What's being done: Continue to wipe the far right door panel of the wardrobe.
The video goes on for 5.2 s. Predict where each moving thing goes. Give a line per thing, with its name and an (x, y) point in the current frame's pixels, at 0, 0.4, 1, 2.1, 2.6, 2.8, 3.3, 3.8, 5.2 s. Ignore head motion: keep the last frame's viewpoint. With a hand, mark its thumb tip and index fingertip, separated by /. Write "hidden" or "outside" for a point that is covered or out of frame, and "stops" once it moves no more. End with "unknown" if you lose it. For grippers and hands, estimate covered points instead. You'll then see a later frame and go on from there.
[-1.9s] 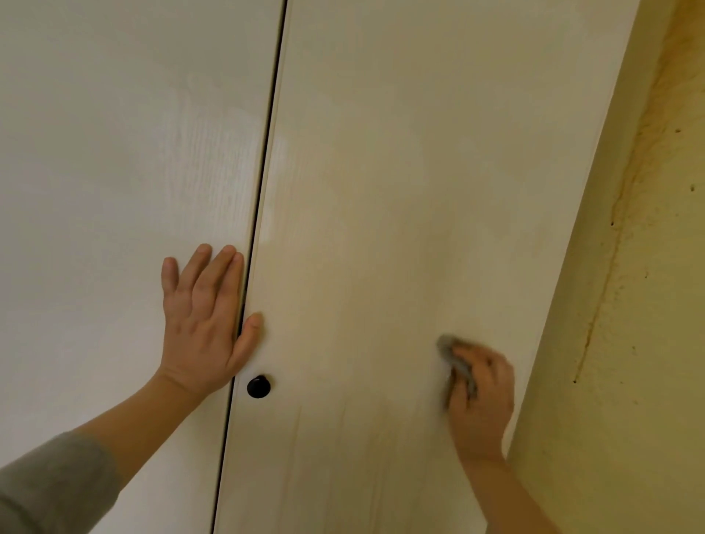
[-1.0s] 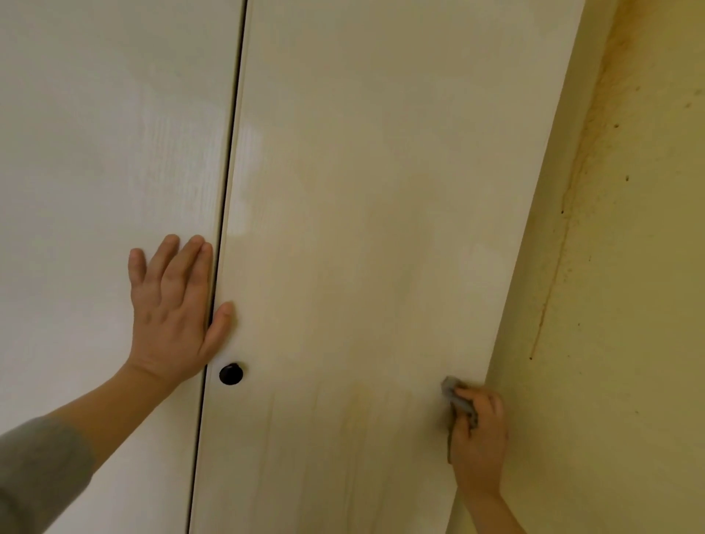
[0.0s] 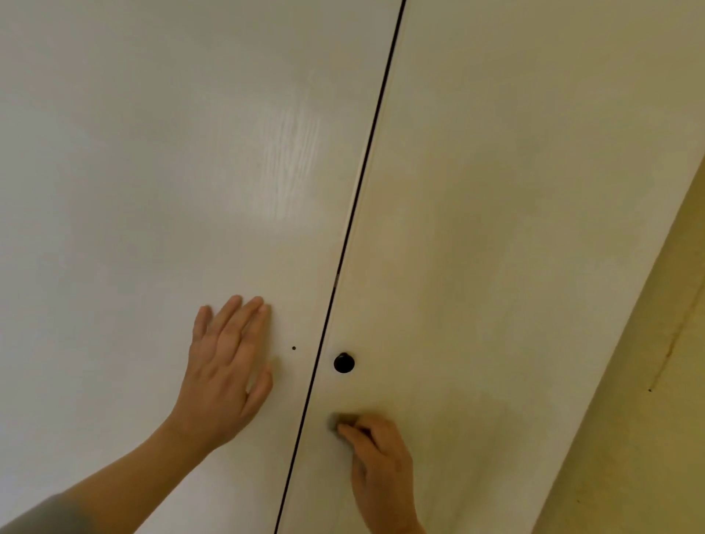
small gray cleaning cloth: (343, 425) (316, 377) (416, 331) (471, 394) (444, 459) (527, 363) (513, 450) (513, 470) (388, 455)
left hand: (267, 359)/(262, 305) (246, 374)/(242, 319) (301, 376)/(293, 323) (356, 392)/(330, 326) (363, 392)/(333, 328) (368, 388)/(334, 326) (370, 391)/(331, 326) (371, 387)/(332, 324) (271, 475)/(249, 403)
right hand: (353, 428)/(343, 420) (321, 383)/(320, 371) (429, 330)/(421, 311) (483, 399)/(468, 376) (460, 472)/(441, 455) (541, 373)/(532, 349) (525, 457)/(509, 434) (529, 490)/(510, 467) (395, 458)/(391, 434)

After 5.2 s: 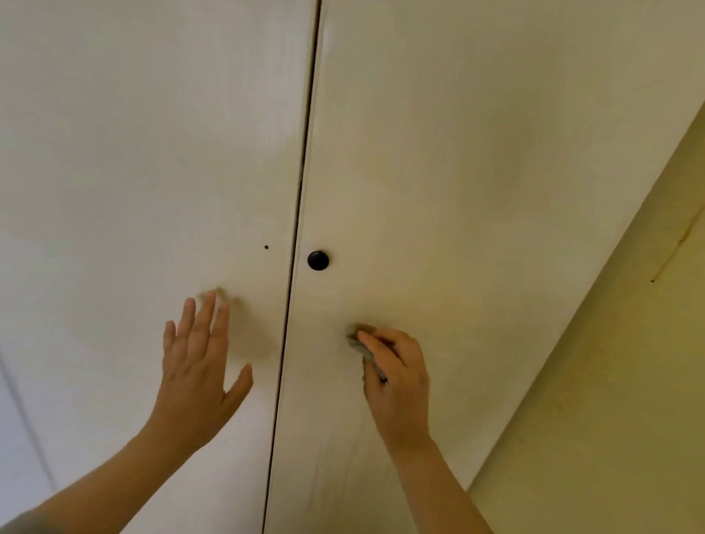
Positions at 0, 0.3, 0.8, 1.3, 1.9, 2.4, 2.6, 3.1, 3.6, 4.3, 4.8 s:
small gray cleaning cloth: (362, 346) (297, 312) (343, 297) (347, 353) (372, 371) (380, 421) (427, 343) (429, 408) (418, 410) (451, 419) (476, 442)
left hand: (251, 364)/(225, 302) (211, 371)/(187, 309) (231, 381)/(210, 321) (265, 388)/(248, 326) (294, 389)/(276, 326) (311, 385)/(280, 325) (315, 385)/(280, 327) (322, 381)/(281, 327) (328, 379)/(283, 326) (331, 380)/(282, 327) (335, 382)/(283, 327)
right hand: (370, 347)/(366, 327) (310, 318)/(306, 308) (359, 295)/(352, 285) (361, 354)/(351, 342) (383, 381)/(372, 363) (387, 424)/(376, 417) (441, 354)/(432, 336) (439, 421)/(424, 407) (433, 418)/(417, 409) (460, 427)/(449, 413) (481, 450)/(470, 433)

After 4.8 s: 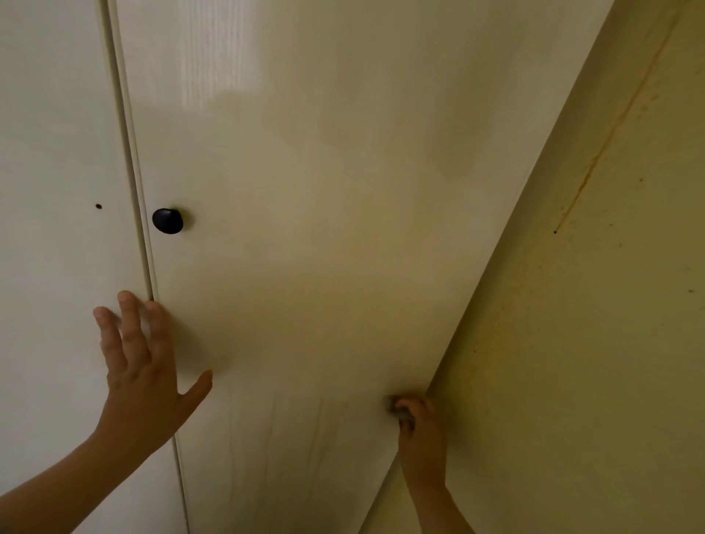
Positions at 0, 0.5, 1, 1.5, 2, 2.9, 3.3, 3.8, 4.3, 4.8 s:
small gray cleaning cloth: (400, 411) (393, 364) (360, 411) (256, 440) (201, 347) (231, 380) (307, 351) (306, 404) (286, 423) (308, 425)
left hand: (223, 364)/(163, 306) (223, 365)/(159, 304) (205, 393)/(159, 325) (165, 408)/(144, 362) (134, 409)/(120, 374) (131, 407)/(116, 374) (138, 405)/(120, 370) (165, 406)/(151, 372) stops
right hand: (405, 418)/(394, 403) (407, 382)/(395, 363) (363, 415)/(355, 399) (259, 433)/(244, 444) (210, 351)/(196, 345) (236, 386)/(228, 369) (312, 359)/(306, 342) (308, 411)/(304, 392) (293, 428)/(286, 410) (316, 429)/(308, 409)

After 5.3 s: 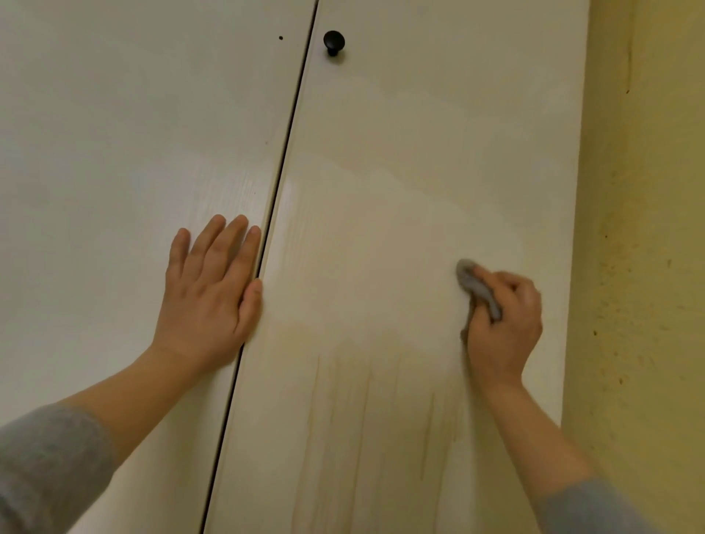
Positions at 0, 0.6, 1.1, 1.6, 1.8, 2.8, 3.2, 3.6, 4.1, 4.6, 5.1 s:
small gray cleaning cloth: (478, 291) (485, 314) (548, 286) (480, 374) (457, 342) (286, 375) (281, 406) (379, 278) (405, 335) (376, 458) (404, 429)
left hand: (254, 278)/(248, 228) (254, 278)/(247, 228) (256, 278)/(247, 229) (259, 278)/(248, 228) (235, 324)/(231, 272) (175, 337)/(173, 287) (180, 337)/(175, 285) (242, 342)/(234, 290) stops
right hand: (486, 301)/(476, 272) (493, 325)/(485, 296) (554, 296)/(550, 270) (478, 372)/(474, 349) (450, 337)/(442, 314) (282, 367)/(273, 343) (275, 395)/(270, 383) (380, 274)/(368, 263) (411, 339)/(398, 320) (373, 451)/(360, 432) (407, 424)/(394, 408)

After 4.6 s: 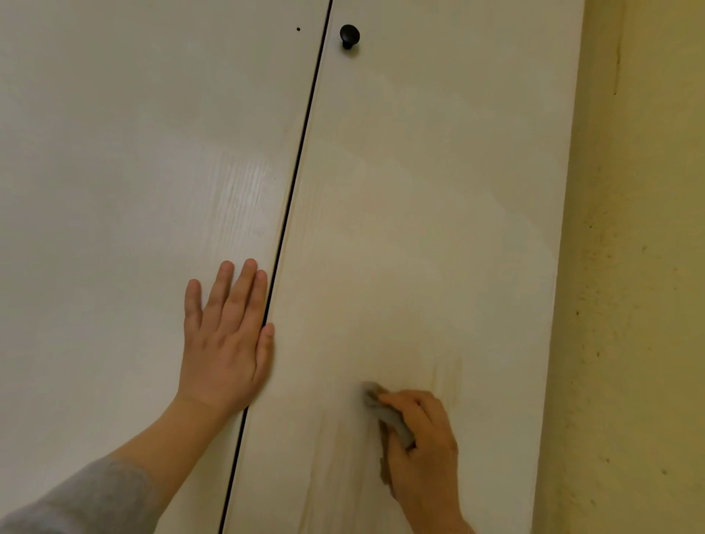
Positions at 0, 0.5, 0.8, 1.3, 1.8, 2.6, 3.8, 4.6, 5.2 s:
small gray cleaning cloth: (387, 416) (409, 394) (492, 317) (478, 385) (446, 411) (395, 425) (332, 388) (357, 407) (409, 394)
left hand: (265, 320)/(255, 269) (266, 320)/(254, 271) (265, 320)/(254, 270) (266, 321)/(254, 269) (266, 320)/(254, 268) (268, 320)/(255, 269) (195, 396)/(198, 338) (240, 402)/(231, 346) (241, 404)/(232, 346)
right hand: (384, 411)/(372, 395) (412, 389)/(401, 376) (498, 322)/(490, 304) (485, 392)/(472, 370) (455, 417)/(440, 395) (397, 420)/(389, 404) (343, 393)/(333, 365) (364, 395)/(361, 381) (416, 395)/(410, 371)

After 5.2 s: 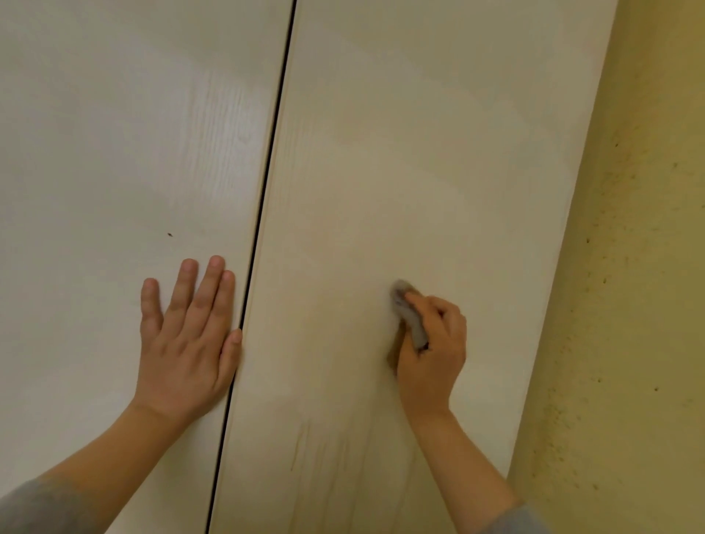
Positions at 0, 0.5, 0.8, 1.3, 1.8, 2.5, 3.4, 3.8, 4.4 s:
small gray cleaning cloth: (408, 316) (453, 320) (377, 427) (429, 390) (519, 377) (460, 399) (331, 391) (250, 498) (310, 473)
left hand: (235, 323)/(223, 266) (235, 322)/(223, 265) (235, 321)/(222, 264) (245, 325)/(230, 267) (279, 344)/(263, 287) (261, 365)/(246, 308) (208, 448)/(220, 396) (181, 456)/(208, 405) (212, 486)/(219, 430)
right hand: (415, 317)/(410, 294) (462, 326)/(456, 300) (386, 424)/(374, 400) (436, 397)/(429, 368) (522, 390)/(525, 364) (460, 402)/(462, 377) (333, 391)/(335, 374) (262, 478)/(242, 465) (317, 468)/(309, 444)

